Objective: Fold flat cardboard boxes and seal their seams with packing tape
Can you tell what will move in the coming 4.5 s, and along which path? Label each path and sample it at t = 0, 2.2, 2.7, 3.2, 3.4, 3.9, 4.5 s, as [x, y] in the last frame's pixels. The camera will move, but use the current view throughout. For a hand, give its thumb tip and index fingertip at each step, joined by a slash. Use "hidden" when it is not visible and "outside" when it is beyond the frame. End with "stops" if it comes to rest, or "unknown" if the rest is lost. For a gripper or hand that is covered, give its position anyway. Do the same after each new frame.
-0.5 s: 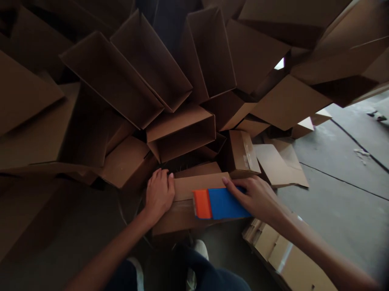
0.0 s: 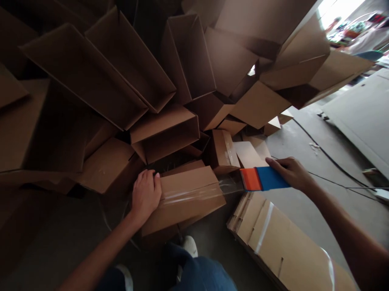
blue and orange tape dispenser: [263, 179] hidden hidden [242, 177] [237, 179] [234, 185] [229, 193]
left hand: [157, 174]/[156, 173] [174, 184]/[161, 178] stops

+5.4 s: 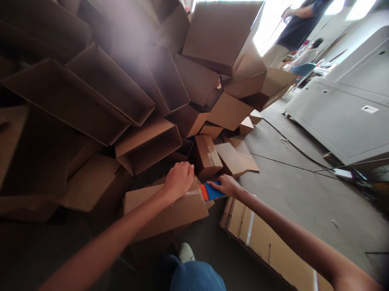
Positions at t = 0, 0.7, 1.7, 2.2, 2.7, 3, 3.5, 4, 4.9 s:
blue and orange tape dispenser: [212, 191] [215, 192] [215, 197] [221, 184] [265, 222] [255, 213] stops
left hand: [191, 166]/[190, 173] [199, 177]/[196, 179] [199, 179]/[196, 177] [199, 175]/[198, 176] [173, 159]/[176, 159] [117, 197]/[115, 189] [145, 202]/[131, 189] [145, 202]/[133, 191] [130, 206]/[128, 190]
right hand: [206, 181]/[216, 188] [214, 199]/[218, 188] [219, 207]/[219, 192] [225, 193]/[230, 186] [260, 223]/[272, 223] [219, 190]/[220, 182] [185, 192]/[194, 177] [186, 191]/[195, 177] [195, 188]/[194, 183]

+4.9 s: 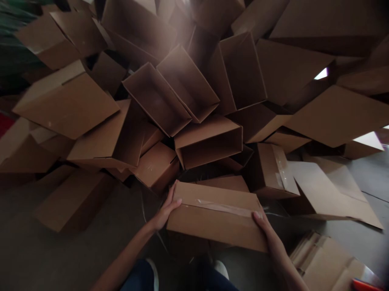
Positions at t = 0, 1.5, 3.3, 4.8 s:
taped brown cardboard box: [216, 214] [209, 235] hidden [103, 72]
folding brown cardboard box: [226, 183] [226, 183] [226, 183] [215, 212]
left hand: [181, 196]/[179, 179] [162, 207]/[172, 190] [177, 232]/[173, 228] [188, 254]/[189, 221]
right hand: [255, 208]/[250, 200] [258, 223]/[243, 213] unknown

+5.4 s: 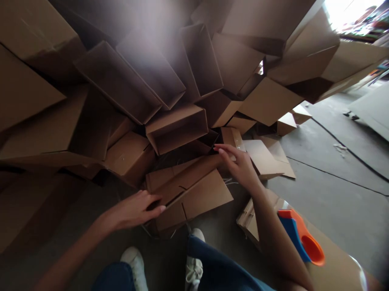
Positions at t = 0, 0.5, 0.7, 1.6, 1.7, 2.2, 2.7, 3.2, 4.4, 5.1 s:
folding brown cardboard box: [185, 181] [180, 185] [182, 188] [186, 201] [185, 201] [179, 202] [177, 204] [173, 207] [173, 194] [177, 182]
right hand: [219, 151]/[213, 147] [191, 159]/[198, 168] [186, 164]/[196, 176] [186, 196]/[192, 210] [182, 206]/[187, 215] [164, 238]/[180, 236] [165, 232]/[180, 231] [172, 225]/[186, 232] [209, 180]/[217, 196] [203, 168]/[208, 150]

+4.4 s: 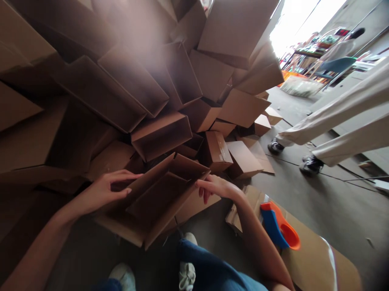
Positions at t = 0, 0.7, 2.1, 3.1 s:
folding brown cardboard box: [158, 198] [162, 187] [159, 193] [167, 195]
left hand: [131, 188]/[141, 176] [135, 167]/[134, 166] unknown
right hand: [194, 182]/[202, 196] [188, 171]/[192, 154] [200, 178]/[193, 167] [208, 191]/[202, 182]

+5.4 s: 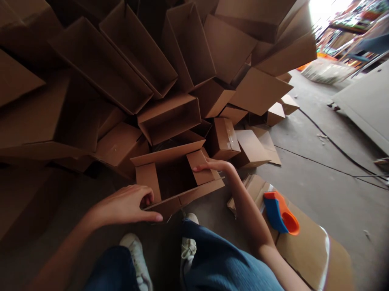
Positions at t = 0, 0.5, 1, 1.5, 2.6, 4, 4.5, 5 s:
folding brown cardboard box: [176, 178] [175, 175] [174, 173] [173, 173] [170, 166] [169, 171] [167, 170] [167, 167]

